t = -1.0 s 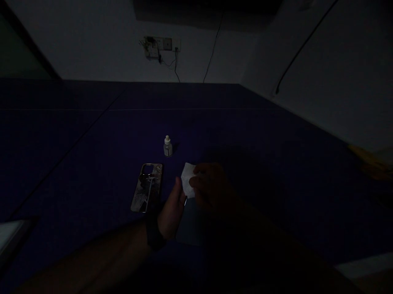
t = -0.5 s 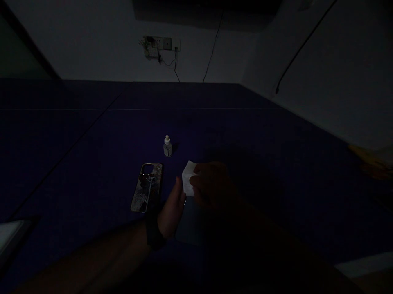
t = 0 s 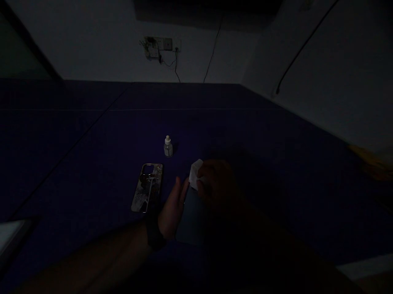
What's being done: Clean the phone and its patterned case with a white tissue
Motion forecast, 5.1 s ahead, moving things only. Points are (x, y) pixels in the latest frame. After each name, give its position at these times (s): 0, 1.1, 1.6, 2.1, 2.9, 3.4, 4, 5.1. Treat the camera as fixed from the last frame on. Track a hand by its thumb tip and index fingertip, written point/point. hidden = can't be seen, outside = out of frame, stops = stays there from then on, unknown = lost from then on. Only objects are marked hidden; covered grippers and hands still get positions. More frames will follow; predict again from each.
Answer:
white tissue: (196, 174) (191, 182) (191, 177) (192, 178) (194, 178) (197, 177) (198, 182) (197, 185)
right hand: (200, 181)/(196, 178) (202, 196)/(192, 192) (199, 196)/(187, 179) (198, 194)/(186, 181) (201, 189)/(188, 183) (204, 185)/(193, 181) (207, 189)/(194, 186) (205, 196)/(192, 194)

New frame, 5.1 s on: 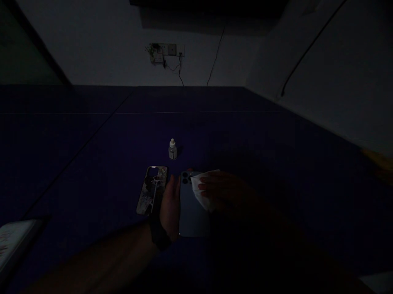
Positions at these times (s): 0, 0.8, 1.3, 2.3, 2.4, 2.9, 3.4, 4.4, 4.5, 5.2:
white tissue: (202, 189) (193, 196) (187, 199) (190, 197) (188, 198) (187, 202) (190, 207) (198, 182) (200, 185) (196, 192)
right hand: (211, 200)/(197, 197) (201, 216)/(187, 207) (195, 227)/(182, 205) (197, 225)/(184, 202) (196, 228)/(183, 203) (197, 234)/(183, 210) (201, 235)/(187, 217) (207, 195)/(194, 186) (209, 193)/(197, 188) (207, 206)/(194, 197)

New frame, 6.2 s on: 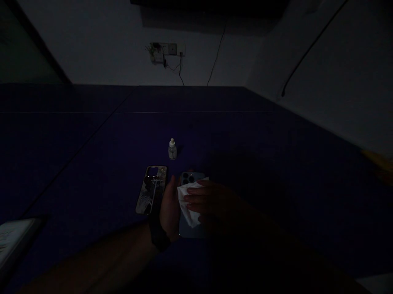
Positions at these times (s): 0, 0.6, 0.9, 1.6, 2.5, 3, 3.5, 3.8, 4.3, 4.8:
blue smartphone: (193, 204) (193, 203) (195, 204) (191, 200) (189, 197) stops
white tissue: (190, 201) (188, 196) (190, 194) (190, 205) (193, 198) (187, 201) (194, 196) (199, 196) (191, 197) (194, 203)
right hand: (200, 219)/(186, 207) (196, 223)/(184, 202) (197, 220)/(184, 200) (197, 225)/(185, 212) (198, 214)/(187, 204) (193, 231)/(181, 208) (203, 210)/(191, 200) (204, 208)/(193, 202) (202, 213)/(189, 203) (203, 213)/(191, 209)

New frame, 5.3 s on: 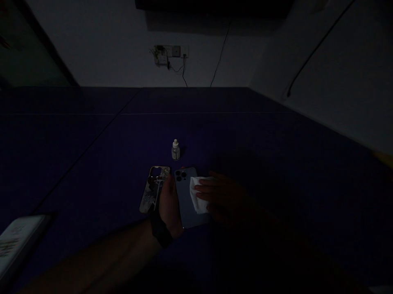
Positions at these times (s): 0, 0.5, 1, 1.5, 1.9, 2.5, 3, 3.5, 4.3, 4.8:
white tissue: (200, 194) (194, 207) (196, 201) (198, 203) (198, 201) (195, 209) (192, 206) (194, 203) (186, 212) (186, 213)
right hand: (208, 210)/(195, 199) (205, 223)/(191, 211) (206, 213)/(194, 207) (207, 219)/(195, 212) (207, 216)/(194, 207) (201, 223)/(194, 219) (201, 220)/(192, 216) (201, 216)/(192, 212) (185, 227)/(178, 222) (186, 226)/(179, 225)

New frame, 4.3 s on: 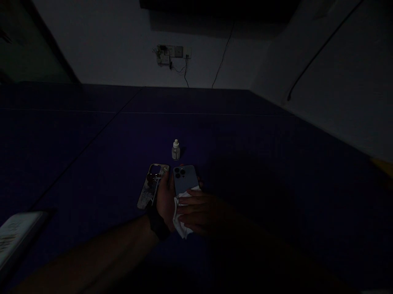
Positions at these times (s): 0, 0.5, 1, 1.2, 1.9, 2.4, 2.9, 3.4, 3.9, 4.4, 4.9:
white tissue: (185, 212) (185, 213) (185, 214) (186, 207) (186, 208) (184, 215) (188, 218) (196, 215) (202, 208) (192, 204) (195, 205)
left hand: (172, 171)/(189, 167) (171, 171)/(188, 166) (171, 170)/(188, 167) (171, 170)/(188, 167) (173, 170)/(196, 171) unknown
right hand: (184, 227)/(176, 222) (185, 226)/(178, 224) (186, 227)/(179, 226) (190, 222)/(179, 218) (194, 229)/(182, 217) (193, 240)/(178, 223) (195, 237)/(185, 229) (205, 230)/(196, 225) (209, 219)/(198, 215) (202, 218)/(190, 209) (203, 215)/(193, 210)

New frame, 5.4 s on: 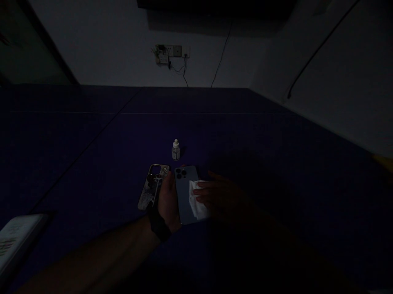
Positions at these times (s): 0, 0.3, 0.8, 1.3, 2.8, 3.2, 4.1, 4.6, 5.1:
white tissue: (198, 199) (198, 201) (185, 199) (185, 195) (188, 203) (199, 177) (201, 179) (200, 180) (199, 177)
right hand: (205, 205)/(194, 202) (204, 206)/(194, 204) (188, 233)/(176, 202) (188, 226)/(178, 198) (195, 219)/(183, 207) (206, 192)/(195, 177) (210, 189)/(196, 180) (209, 191)/(194, 183) (207, 190)/(194, 177)

